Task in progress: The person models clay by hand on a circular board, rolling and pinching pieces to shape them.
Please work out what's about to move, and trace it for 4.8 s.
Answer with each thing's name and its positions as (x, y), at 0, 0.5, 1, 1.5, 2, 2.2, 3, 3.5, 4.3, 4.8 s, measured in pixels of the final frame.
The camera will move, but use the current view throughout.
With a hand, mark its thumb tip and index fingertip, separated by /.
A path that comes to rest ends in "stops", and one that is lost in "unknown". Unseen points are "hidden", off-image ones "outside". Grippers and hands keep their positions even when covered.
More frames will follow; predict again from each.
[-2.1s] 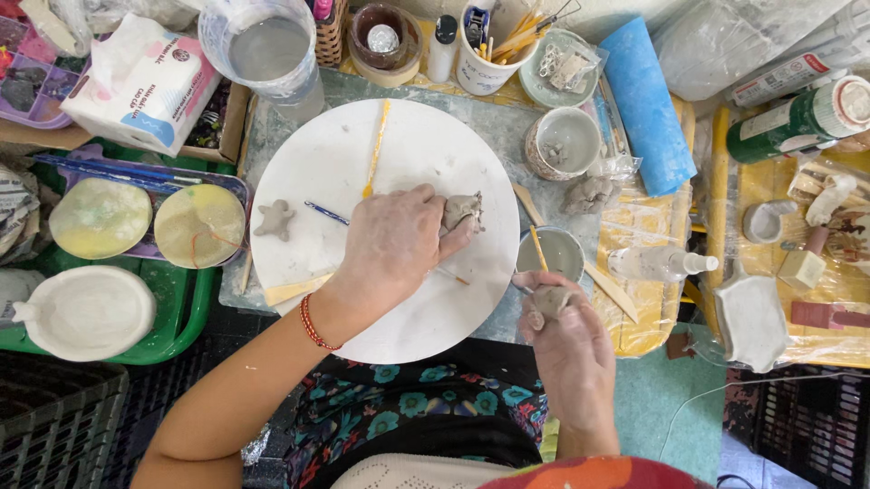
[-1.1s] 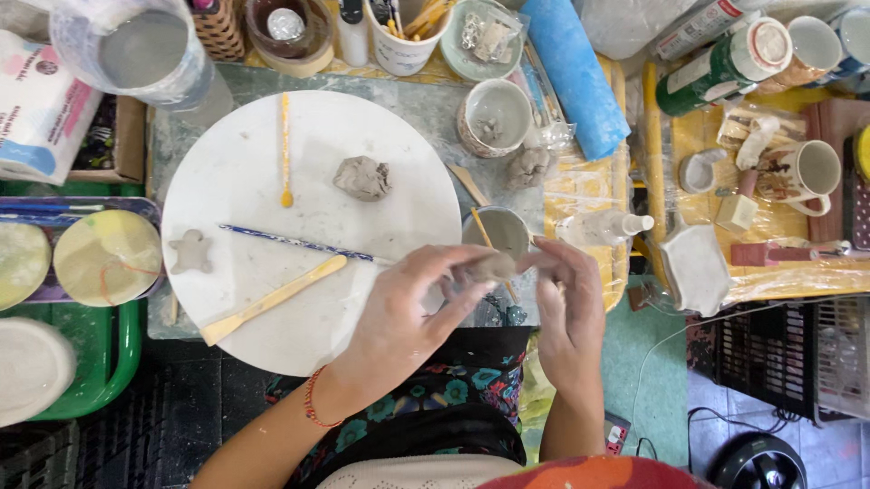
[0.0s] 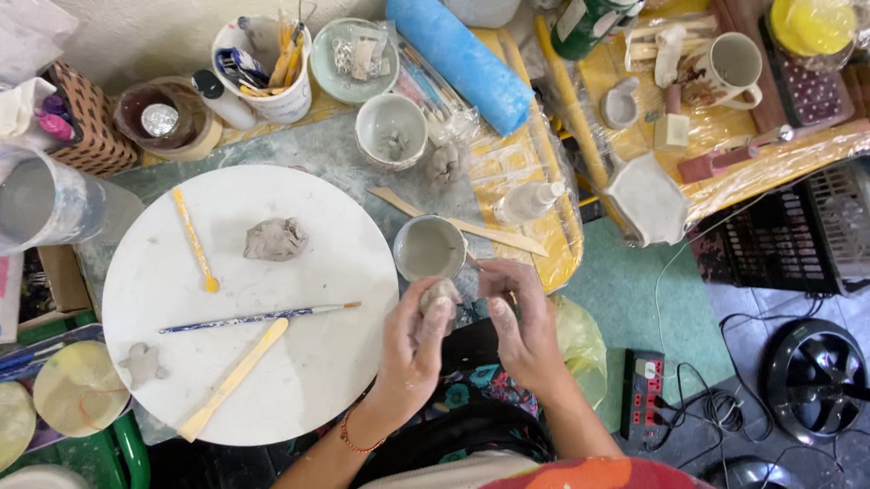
small grey clay piece: (439, 297) (470, 298) (418, 280) (369, 263) (386, 235) (392, 255) hidden hidden hidden hidden
thin wooden needle tool: (474, 262) hidden hidden hidden hidden hidden hidden (461, 283) stops
left hand: (445, 301)/(454, 287) (465, 306)/(477, 287) (409, 278)/(421, 249) (381, 274)/(377, 243) (389, 279)/(373, 234) (412, 306)/(383, 260) (501, 401)/(471, 375) (421, 332)/(429, 290) (356, 337)/(357, 312) (349, 331)/(351, 308)
right hand: (490, 296)/(485, 263) (471, 303)/(471, 283) (419, 280)/(423, 268) (398, 279)/(385, 259) (417, 216)/(410, 191) (424, 236)/(413, 205) (488, 318)/(449, 310) (486, 280)/(479, 267) (417, 256)/(422, 248) (419, 279)/(417, 256)

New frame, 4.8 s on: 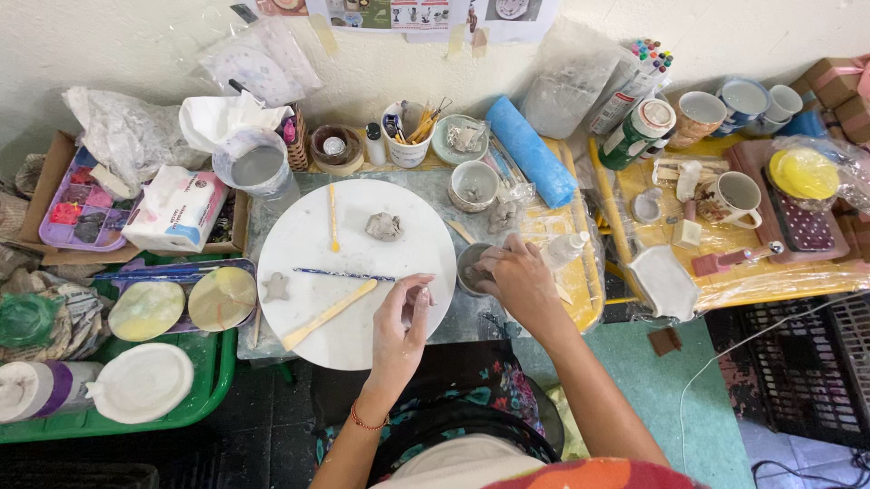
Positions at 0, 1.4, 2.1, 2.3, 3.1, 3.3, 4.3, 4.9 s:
right hand: (479, 285)/(481, 269) (497, 280)/(487, 266) (485, 272)/(486, 275) (484, 272)/(489, 272) (451, 232)/(444, 216) (399, 230)/(385, 204) (340, 224)/(365, 209) (348, 238)/(379, 229)

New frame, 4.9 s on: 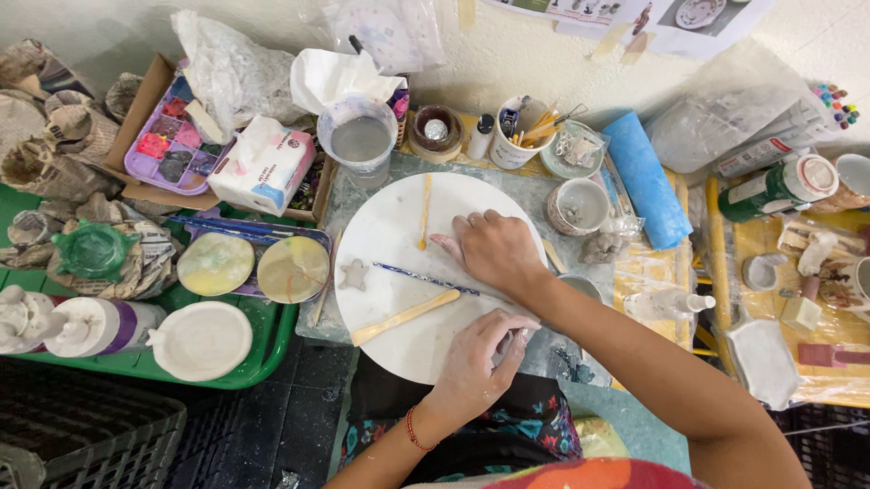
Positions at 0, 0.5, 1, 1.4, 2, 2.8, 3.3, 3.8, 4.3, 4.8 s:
large grey clay lump: hidden hidden hidden (494, 322) (519, 308) (525, 327) (529, 339) (526, 376) (517, 353) (510, 334)
left hand: (525, 337)/(532, 326) (479, 324)/(487, 303) (461, 266)/(510, 250) (480, 273)/(487, 332) (453, 301)/(496, 254) (485, 281)/(529, 279) (534, 300)/(552, 264) (518, 392)/(560, 289) (560, 424)/(573, 390) (489, 292)/(541, 257)
right hand: (437, 239)/(470, 234) (453, 217)/(464, 228) (476, 301)/(481, 278) (608, 313)/(551, 259) (485, 328)/(513, 275) (537, 373)/(501, 327) (576, 300)/(531, 231) (547, 375)/(527, 254) (526, 364)/(493, 372) (579, 304)/(535, 246)

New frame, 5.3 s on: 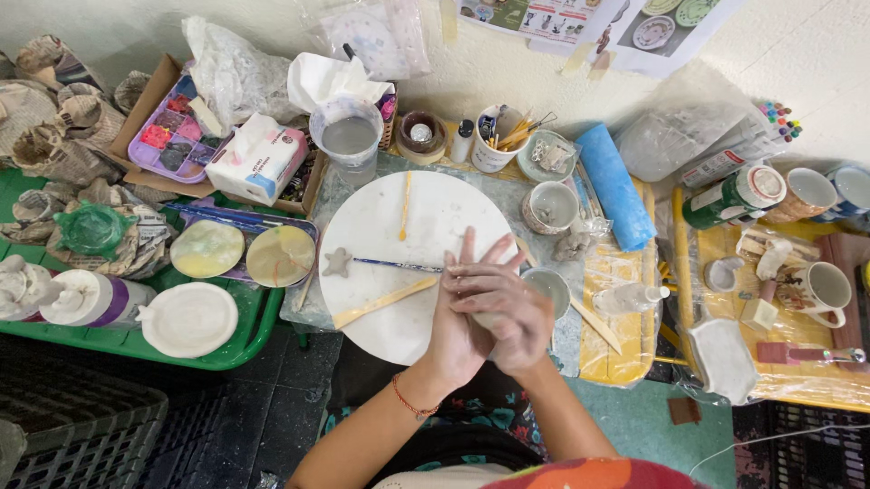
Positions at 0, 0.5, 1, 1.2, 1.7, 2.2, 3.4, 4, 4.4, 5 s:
large grey clay lump: (492, 323) (526, 300) (478, 309) (505, 328) hidden hidden (477, 349) (484, 324) (475, 344) hidden
left hand: (446, 260)/(477, 226) (444, 269)/(467, 234) (481, 255)/(509, 236) (493, 279)/(524, 246) (482, 379)/(558, 303) (474, 332)/(487, 243) (413, 295)/(426, 222) (477, 295)/(489, 255) (455, 279)/(494, 255) (465, 324)/(497, 273)
right hand: (498, 318)/(467, 305) (579, 260)/(543, 314) (556, 328)/(540, 245) (568, 314)/(530, 224) (537, 317)/(455, 317) (538, 283)/(461, 305) (491, 329)/(475, 275) (501, 312)/(529, 237) (430, 279)/(389, 282) (414, 345)/(412, 303)

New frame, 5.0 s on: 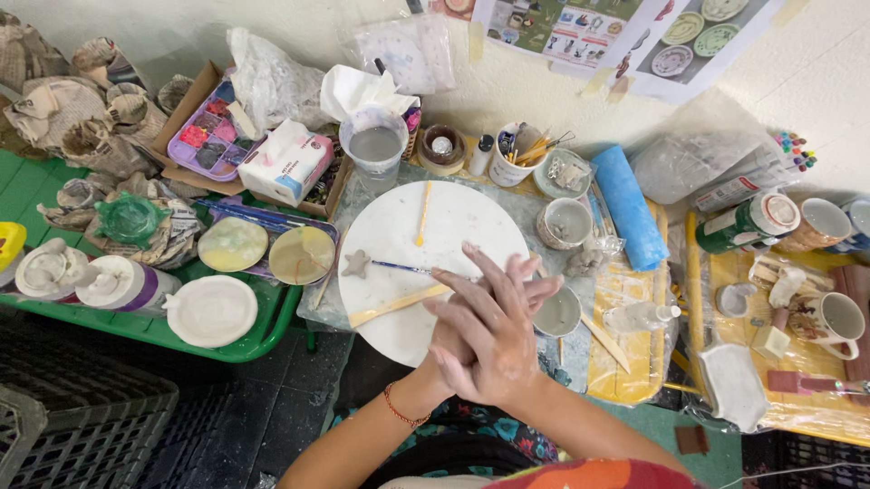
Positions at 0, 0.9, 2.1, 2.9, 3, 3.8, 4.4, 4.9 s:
large grey clay lump: hidden hidden (516, 347) (528, 342) (530, 329) (519, 337) (532, 318) (516, 293)
left hand: (484, 328)/(516, 282) (474, 286)/(501, 294) (537, 373)/(511, 328) (529, 339)/(527, 349) (522, 327)/(521, 325) (524, 352)/(522, 311) (527, 328)/(521, 305) (512, 304)/(501, 263)
right hand: (436, 342)/(436, 302) (492, 318)/(496, 285) (530, 333)/(522, 323) (524, 331)/(548, 321) (522, 338)/(552, 302) (522, 351)/(539, 305) (537, 324)/(521, 320) (511, 304)/(538, 275)

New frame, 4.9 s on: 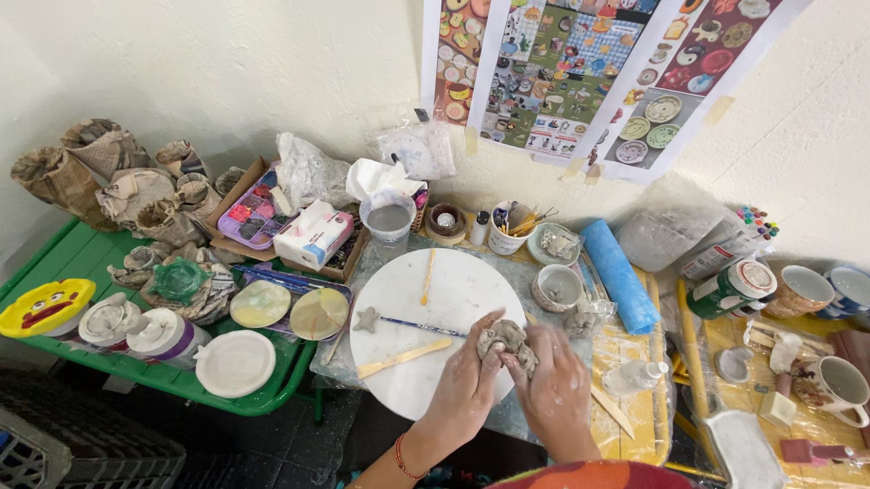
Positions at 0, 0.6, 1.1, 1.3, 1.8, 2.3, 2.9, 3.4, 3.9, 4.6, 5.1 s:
large grey clay lump: (507, 344) (518, 334) (488, 278) (497, 294) (386, 337) (375, 331) (351, 337) (368, 334) (374, 358) (512, 202) (508, 218)
round white board: (438, 336) (438, 336) (438, 336) (438, 336) (438, 336) (437, 332) (438, 336) (448, 331) (454, 331) (451, 305) (451, 305)
left hand: (502, 350)/(493, 317) (508, 358)/(518, 314) (506, 286)/(494, 253) (493, 280)/(503, 271) (370, 310)/(386, 331) (356, 304)/(381, 336) (329, 312)/(361, 329) (348, 306)/(372, 330) (355, 328)/(392, 325) (486, 189)/(481, 152) (489, 192)/(493, 218)
right hand: (504, 355)/(526, 329) (552, 337)/(541, 277) (542, 279)/(520, 230) (518, 274)/(508, 234) (483, 357)/(489, 321) (471, 368)/(466, 346) (528, 405)/(552, 353) (543, 389)/(578, 335) (541, 389)/(583, 333) (519, 195)/(529, 195) (494, 208)/(506, 208)

